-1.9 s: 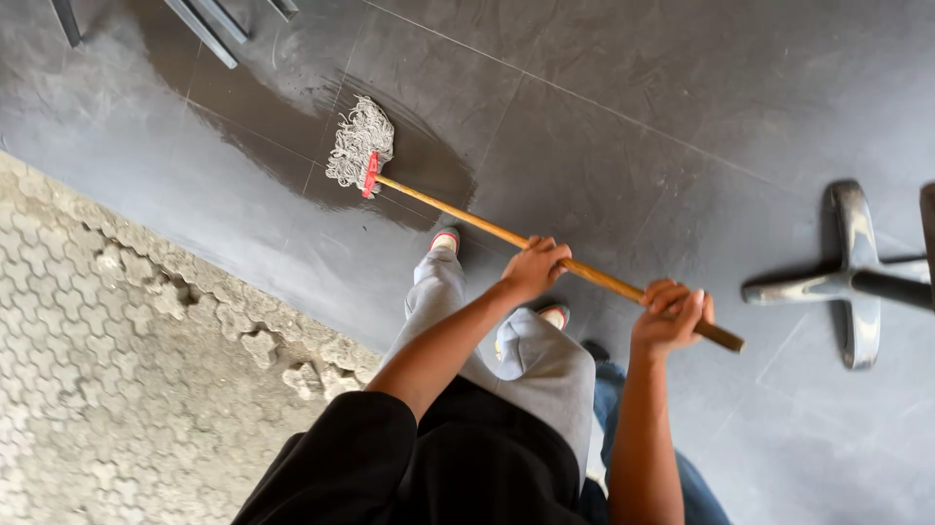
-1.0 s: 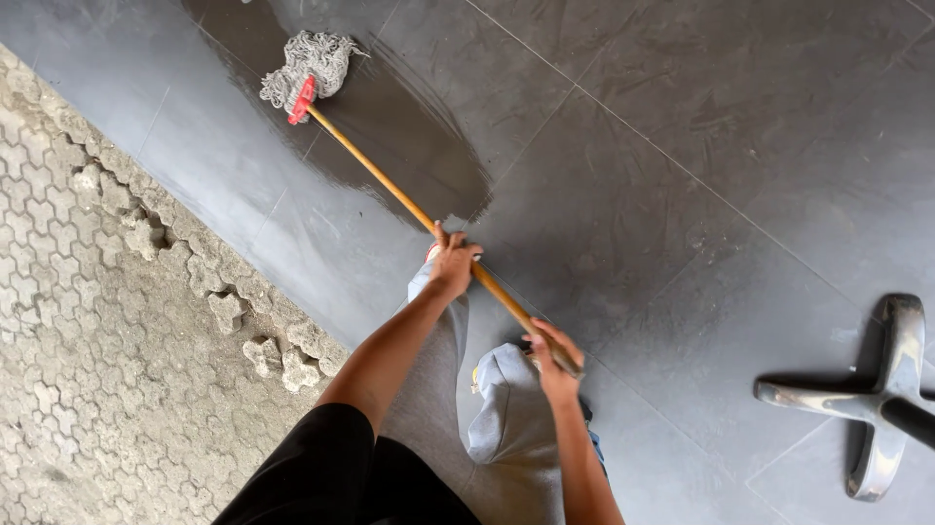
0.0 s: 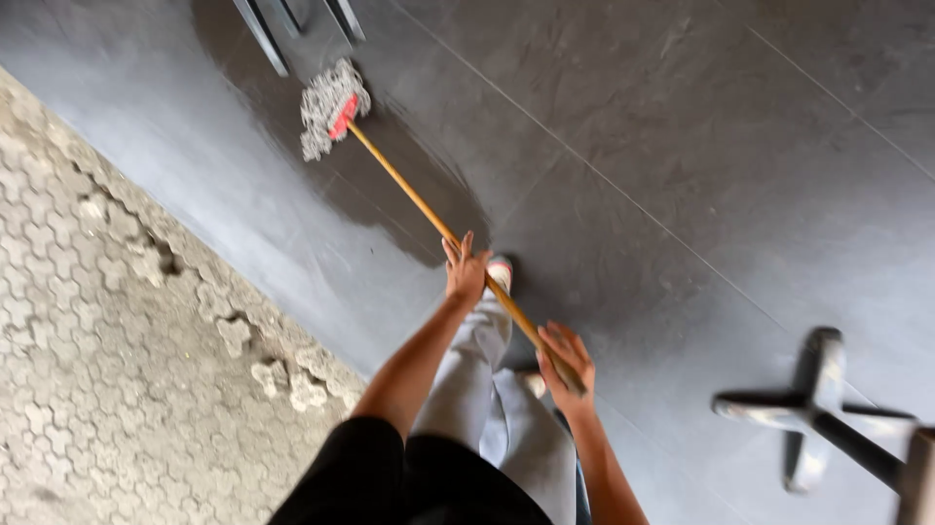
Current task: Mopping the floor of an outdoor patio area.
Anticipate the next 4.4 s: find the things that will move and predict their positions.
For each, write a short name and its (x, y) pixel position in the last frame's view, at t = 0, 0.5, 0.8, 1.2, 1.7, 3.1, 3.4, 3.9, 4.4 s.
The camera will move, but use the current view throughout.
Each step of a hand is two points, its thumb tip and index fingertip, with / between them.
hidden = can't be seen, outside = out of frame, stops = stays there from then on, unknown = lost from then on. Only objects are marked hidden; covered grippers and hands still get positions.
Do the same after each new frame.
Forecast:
string mop with wooden handle: (416, 200) (479, 282) (603, 400) (610, 426) (443, 305) (425, 477) (411, 489) (281, 444) outside
left hand: (481, 276)/(489, 259) (519, 335)/(531, 331) (636, 449)/(647, 449) (628, 485)/(652, 473) (538, 368)/(541, 323) (500, 508)/(489, 485) outside/(474, 510) (354, 481)/(351, 455) outside
right hand: (543, 351)/(543, 330) (609, 476)/(605, 457) outside outside (562, 485)/(544, 467) outside outside outside outside

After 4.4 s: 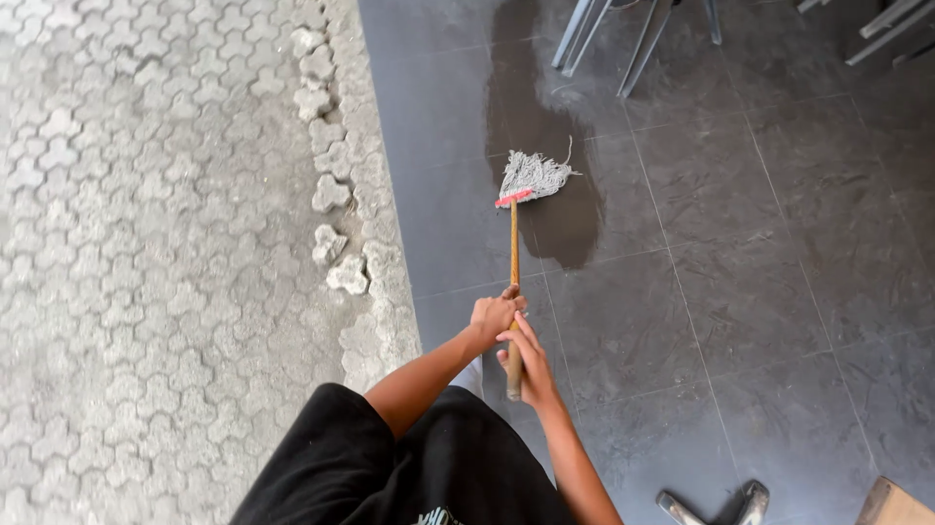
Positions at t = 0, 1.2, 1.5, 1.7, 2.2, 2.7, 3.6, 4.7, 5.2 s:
string mop with wooden handle: (514, 262) (519, 255) (540, 250) (543, 303) (568, 346) (531, 175) (544, 340) (620, 207) (715, 280)
left hand: (518, 319)/(516, 310) (566, 315)/(568, 305) (578, 288)/(576, 279) (564, 347)/(567, 343) (592, 418)/(593, 414) (548, 255)/(554, 243) (567, 405)/(557, 393) (621, 285)/(629, 273) (726, 365)/(738, 362)
right hand: (500, 350)/(500, 336) (572, 296)/(563, 306) (587, 272)/(581, 281) (571, 367)/(574, 375) (615, 446)/(622, 457) (567, 241)/(565, 245) (568, 453)/(576, 460) (671, 292)/(673, 291) (767, 395)/(772, 397)

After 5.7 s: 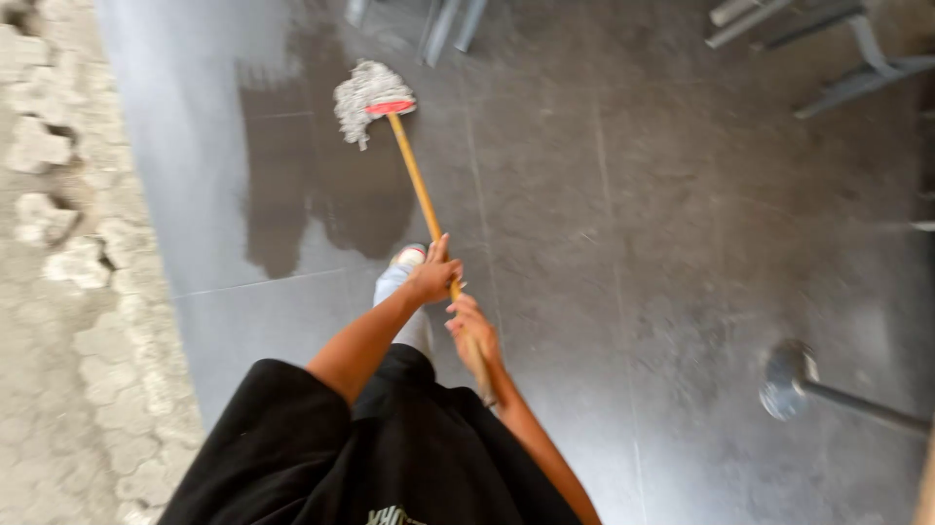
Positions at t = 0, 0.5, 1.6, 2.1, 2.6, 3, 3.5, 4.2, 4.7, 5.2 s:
string mop with wooden handle: (422, 197) (411, 94) (509, 169) (473, 143) (502, 238) (513, 288) (489, 153) (479, 156) (582, 292) (533, 153)
left hand: (455, 286)/(456, 276) (431, 178)/(440, 164) (520, 244)/(526, 228) (463, 211)/(467, 198) (508, 329)/(514, 315) (516, 365)/(527, 350) (490, 248)/(493, 238) (466, 252)/(477, 241) (568, 366)/(574, 356) (544, 238)/(534, 225)
right hand: (451, 318)/(454, 318) (438, 194)/(441, 195) (557, 281)/(550, 267) (490, 255)/(483, 220) (546, 386)/(546, 359) (570, 424)/(568, 408) (530, 268)/(529, 256) (496, 290)/(494, 279) (607, 425)/(609, 422) (550, 263)/(543, 258)

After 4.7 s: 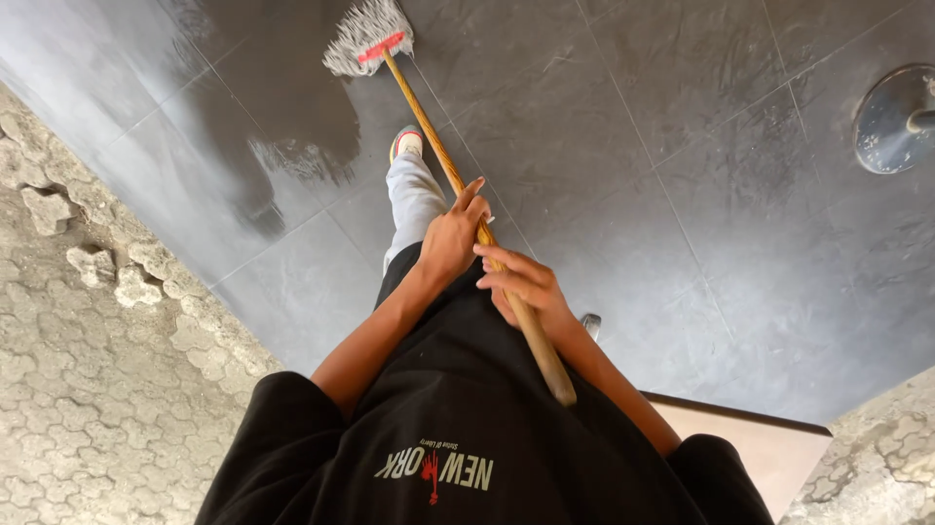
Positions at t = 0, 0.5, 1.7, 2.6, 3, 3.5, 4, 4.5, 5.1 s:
string mop with wooden handle: (434, 141) outside outside outside outside outside outside (378, 143) (477, 274)
left hand: (479, 227)/(478, 215) (416, 91)/(401, 80) outside outside outside outside (435, 66)/(430, 49) (426, 191)/(426, 183) (514, 275)/(507, 275)
right hand: (493, 281)/(485, 278) (400, 122)/(386, 119) outside outside outside outside (494, 91)/(469, 82) (466, 293)/(453, 269) (551, 402)/(569, 399)

